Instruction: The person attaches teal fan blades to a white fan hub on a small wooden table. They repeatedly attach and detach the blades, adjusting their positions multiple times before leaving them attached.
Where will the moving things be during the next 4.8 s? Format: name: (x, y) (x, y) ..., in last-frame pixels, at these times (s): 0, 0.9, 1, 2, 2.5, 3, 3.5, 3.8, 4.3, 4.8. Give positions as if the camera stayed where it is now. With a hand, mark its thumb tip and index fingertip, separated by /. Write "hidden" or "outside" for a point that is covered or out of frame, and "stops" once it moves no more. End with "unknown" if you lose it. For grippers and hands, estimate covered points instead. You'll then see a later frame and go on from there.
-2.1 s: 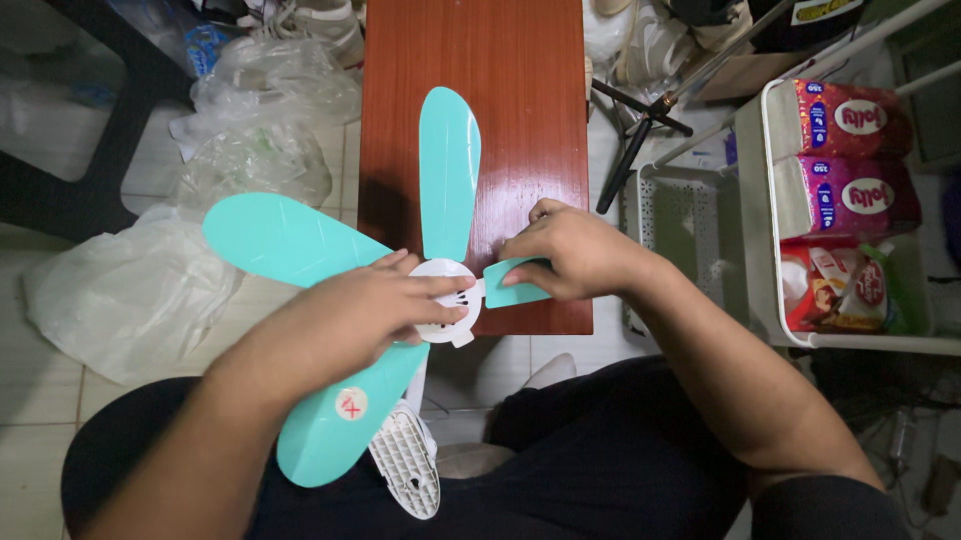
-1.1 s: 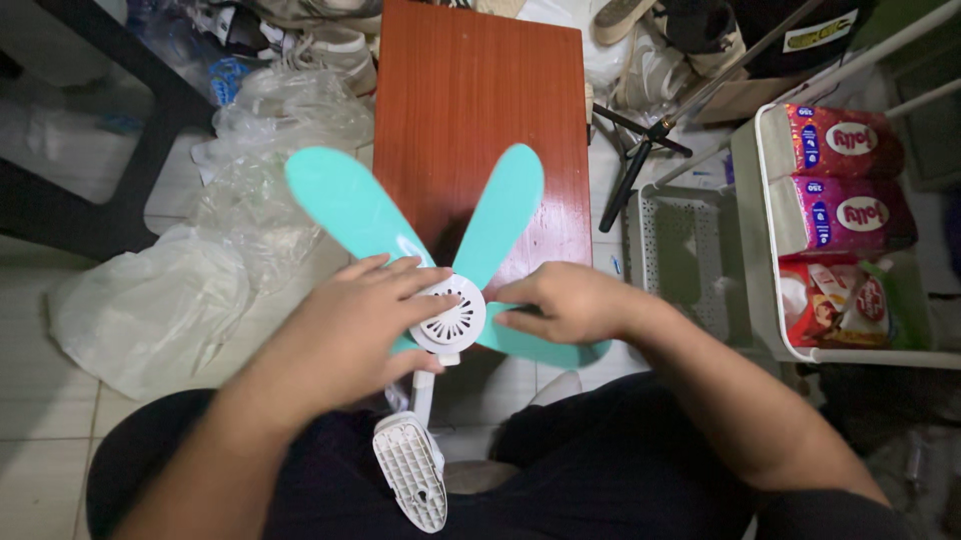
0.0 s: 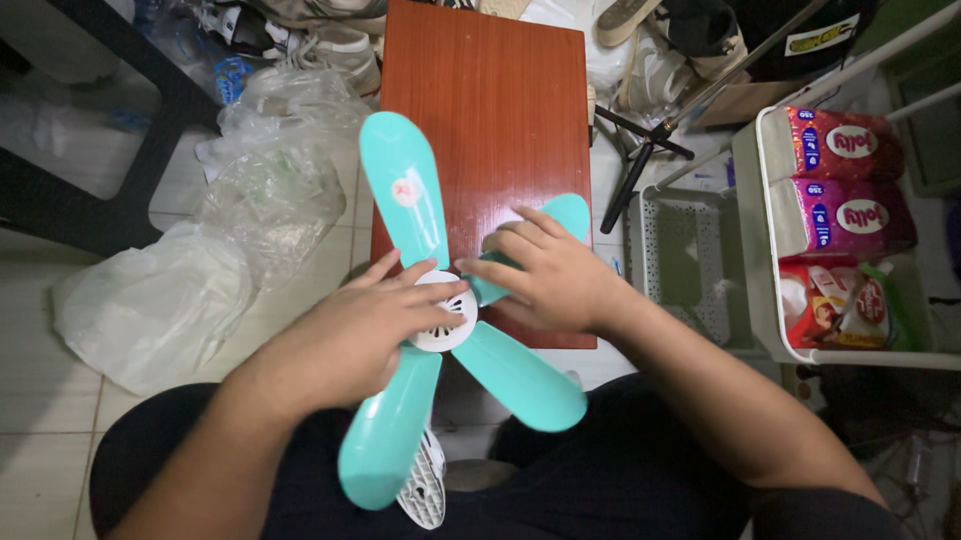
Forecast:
teal fan blade: (387, 428) (303, 398) (300, 395) (300, 387) (299, 385) (293, 386) (289, 391) (285, 391) (268, 392) (333, 442)
teal fan blade: (521, 378) (476, 421) (473, 421) (471, 423) (469, 424) (463, 426) (463, 421) (460, 419) (456, 424) (473, 422)
teal fan blade: (538, 240) (540, 306) (542, 307) (545, 313) (548, 316) (510, 318) (541, 314) (570, 318) (557, 227) (538, 226)
teal fan blade with sticker: (404, 189) (471, 200) (475, 200) (481, 201) (485, 203) (483, 203) (470, 197) (463, 195) (470, 201) (464, 203)
left hand: (404, 347)/(466, 319) (431, 322)/(461, 263) (428, 324)/(460, 265) (429, 325)/(465, 265) (427, 320)/(465, 269) (417, 327)/(465, 269) (418, 325)/(458, 267) (417, 324)/(455, 267) (394, 359)/(463, 271) (459, 391)/(471, 286)
right hand: (500, 304)/(461, 263) (488, 341)/(480, 286) (488, 342)/(480, 284) (491, 341)/(484, 279) (494, 342)/(485, 281) (503, 356)/(488, 290) (586, 312)/(587, 301) (607, 307)/(610, 296) (580, 259)/(582, 244) (565, 260)/(591, 239)

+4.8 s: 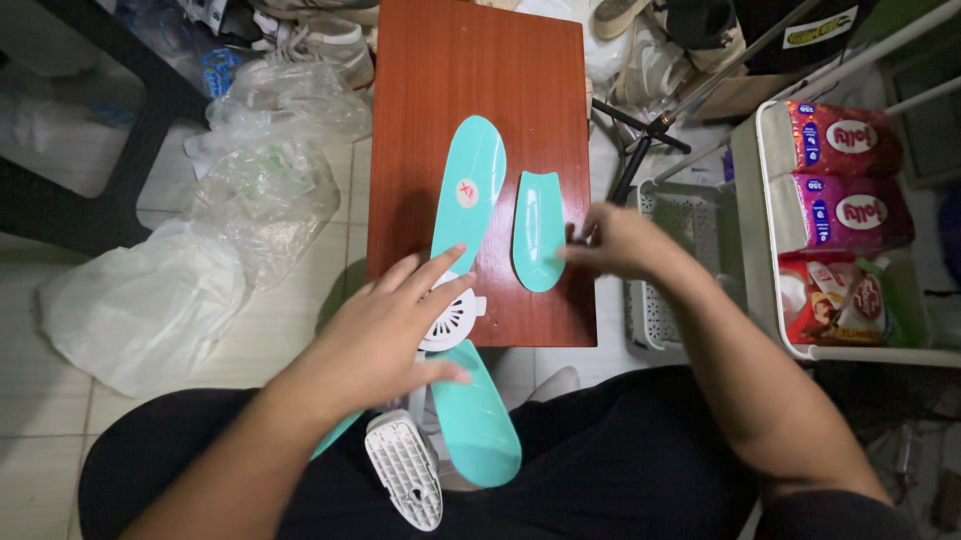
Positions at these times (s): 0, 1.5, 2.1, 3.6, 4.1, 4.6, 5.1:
white clip fan body with hub: (441, 316) (452, 308) (438, 312) (423, 317) (423, 321) (427, 332) (428, 333)
teal fan blade: (333, 435) (300, 252) (287, 236) (460, 190) (509, 282) (495, 307) (494, 312)
teal fan blade: (475, 415) (323, 390) (283, 396) (301, 214) (414, 181) (447, 188) (456, 193)
teal fan blade with sticker: (467, 193) (552, 280) (563, 278) (542, 226) stops
left hand: (460, 384)/(473, 278) (437, 332)/(461, 269) (421, 329)/(446, 274) (414, 328)/(456, 300) (438, 374)/(444, 265) (428, 316)/(445, 282) (433, 320)/(453, 275)
right hand: (566, 253)/(592, 232) (481, 336)/(489, 285) (486, 317)/(492, 274) (491, 257)/(450, 230) (473, 323)/(463, 268) (468, 338)/(473, 286) (474, 341)/(472, 285)

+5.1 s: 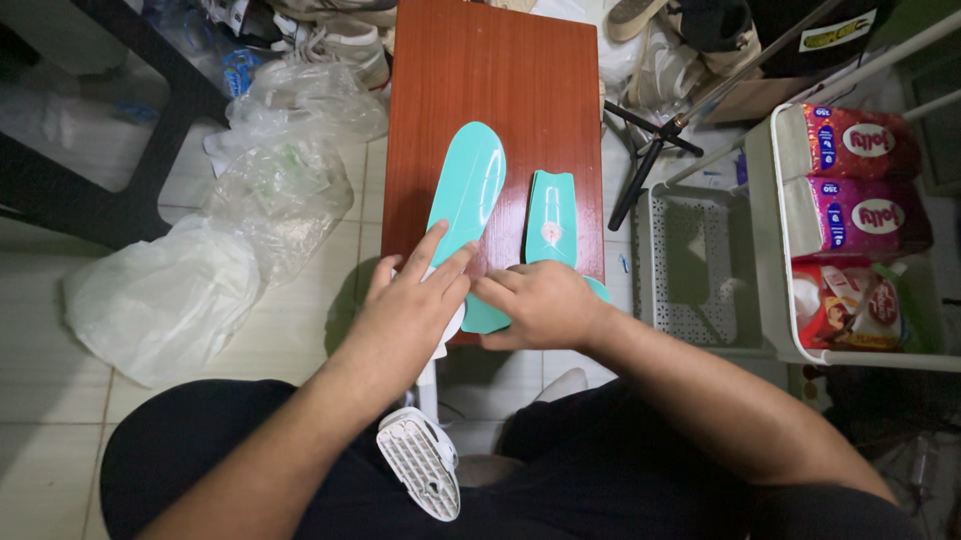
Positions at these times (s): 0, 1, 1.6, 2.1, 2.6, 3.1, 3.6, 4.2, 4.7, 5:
white clip fan body with hub: (437, 330) (438, 331) (440, 331) (442, 328) (436, 322) (436, 326) (432, 319) (425, 314) (436, 312) (460, 314)
teal fan blade: (503, 310) (503, 313) (502, 312) (508, 307) (530, 305) (536, 313) (616, 147) (557, 223) (560, 215) (560, 215)
teal fan blade: (467, 192) (470, 197) (470, 193) (463, 187) (454, 185) (462, 189) (454, 185) (448, 179) (482, 193) (545, 213)
left hand: (442, 317)/(463, 274) (443, 319)/(467, 272) (445, 319)/(465, 276) (443, 317)/(462, 277) (430, 320)/(449, 286) (439, 318)/(458, 284) (423, 318)/(451, 279) (417, 331)/(449, 274) (435, 317)/(460, 289) (467, 329)/(493, 314)
right hand: (482, 339)/(482, 284) (483, 343)/(484, 289) (487, 343)/(483, 284) (503, 343)/(489, 280) (582, 305)/(589, 294) (594, 311)/(607, 303) (623, 204)/(635, 198) (569, 260)/(580, 252) (554, 232)/(570, 183) (519, 271)/(474, 233)

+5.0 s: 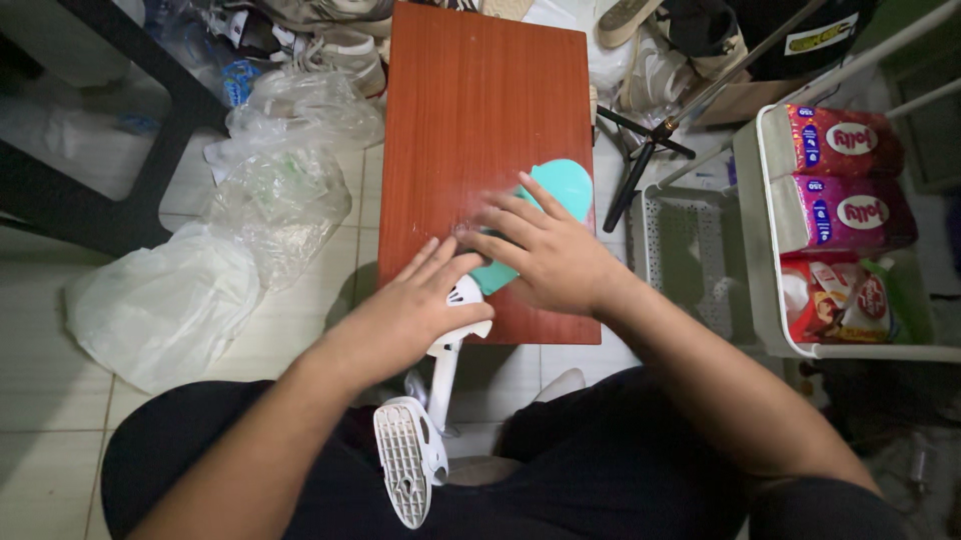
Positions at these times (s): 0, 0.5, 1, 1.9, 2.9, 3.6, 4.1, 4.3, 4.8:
white clip fan body with hub: (455, 315) (461, 312) (466, 314) (462, 313) (441, 311) (443, 310) (454, 306) (454, 310) (470, 302)
teal fan blade: (538, 214) (567, 258) (572, 274) (568, 281) (590, 263) (544, 227) (553, 220) stops
left hand: (462, 330)/(487, 315) (466, 342)/(466, 259) (460, 341)/(477, 266) (453, 341)/(479, 268) (444, 334)/(455, 261) (444, 339)/(454, 261) (454, 332)/(464, 254) (463, 333)/(467, 256) (492, 341)/(447, 237)
right hand: (513, 272)/(468, 235) (511, 305)/(501, 263) (501, 318)/(497, 274) (494, 325)/(491, 277) (624, 250)/(621, 239) (566, 256)/(587, 216) (460, 326)/(439, 245) (469, 327)/(443, 262) (499, 301)/(467, 255)

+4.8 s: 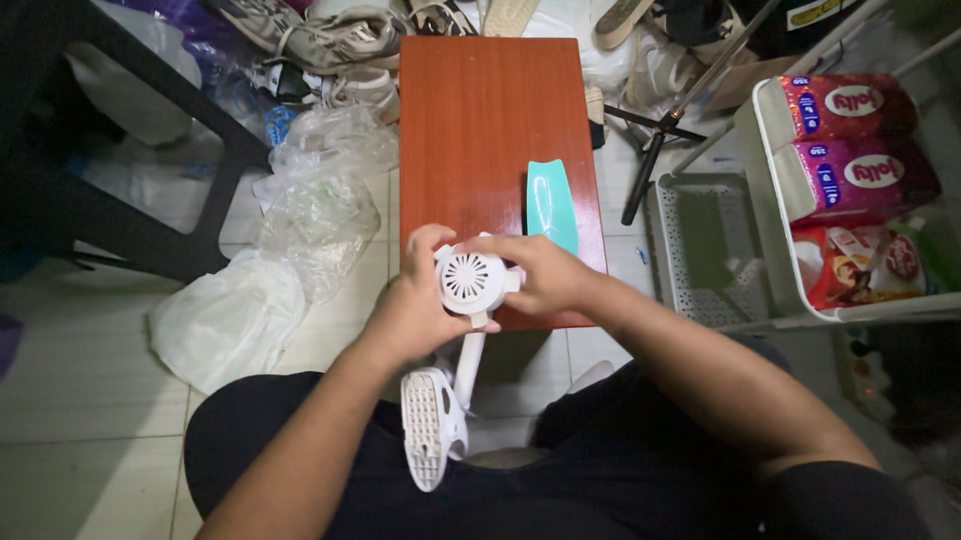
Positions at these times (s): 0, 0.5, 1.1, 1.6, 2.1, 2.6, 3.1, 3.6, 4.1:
white clip fan body with hub: (468, 293) (478, 277) (482, 206) (480, 191) (481, 200) (486, 195) (486, 195) (489, 198) (477, 182)
left hand: (492, 328)/(443, 234) (501, 325)/(495, 281) (505, 175)/(504, 177) (510, 166)/(493, 155) (513, 177)/(489, 165) (391, 162)/(386, 152) (406, 170)/(399, 166) (447, 203)/(443, 207) (448, 220)/(430, 193)
right hand: (497, 291)/(463, 249) (503, 277)/(482, 221) (615, 170)/(608, 153) (618, 181)/(613, 167) (610, 194)/(608, 180) (619, 204)/(622, 192) (613, 213)/(617, 202) (559, 215)/(562, 193) (484, 192)/(492, 156)

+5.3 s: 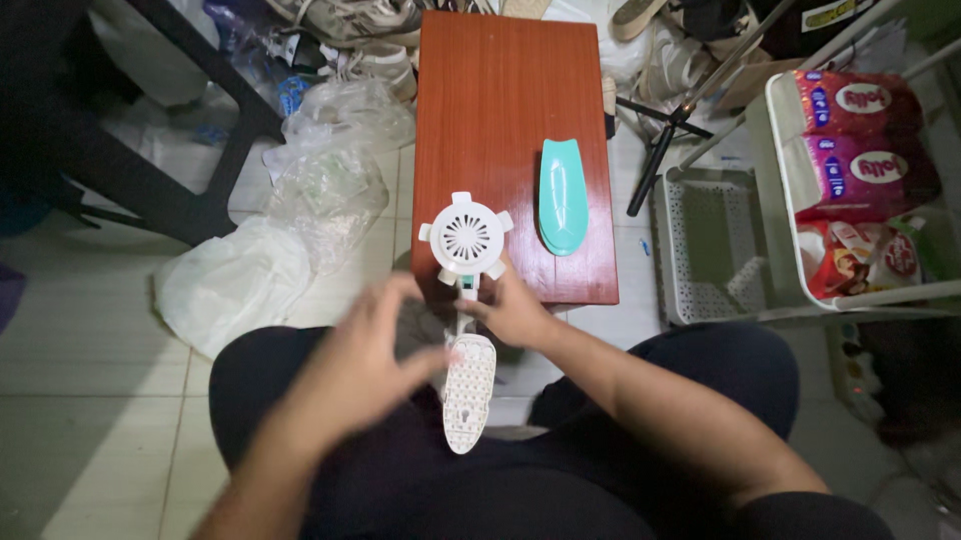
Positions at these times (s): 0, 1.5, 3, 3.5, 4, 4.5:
white clip fan body with hub: (467, 278) (467, 303) (473, 282) stops
teal fan blade: (562, 195) (562, 195) (572, 190) (608, 160) (606, 160) (610, 190)
left hand: (452, 361)/(412, 290) (467, 311)/(463, 251) (488, 303)/(471, 237) (482, 312)/(473, 242) stops
right hand: (461, 307)/(469, 250) (462, 340)/(460, 298) (573, 202)/(594, 182) (592, 170)/(603, 155) (604, 165)/(615, 119) (609, 149)/(556, 164)

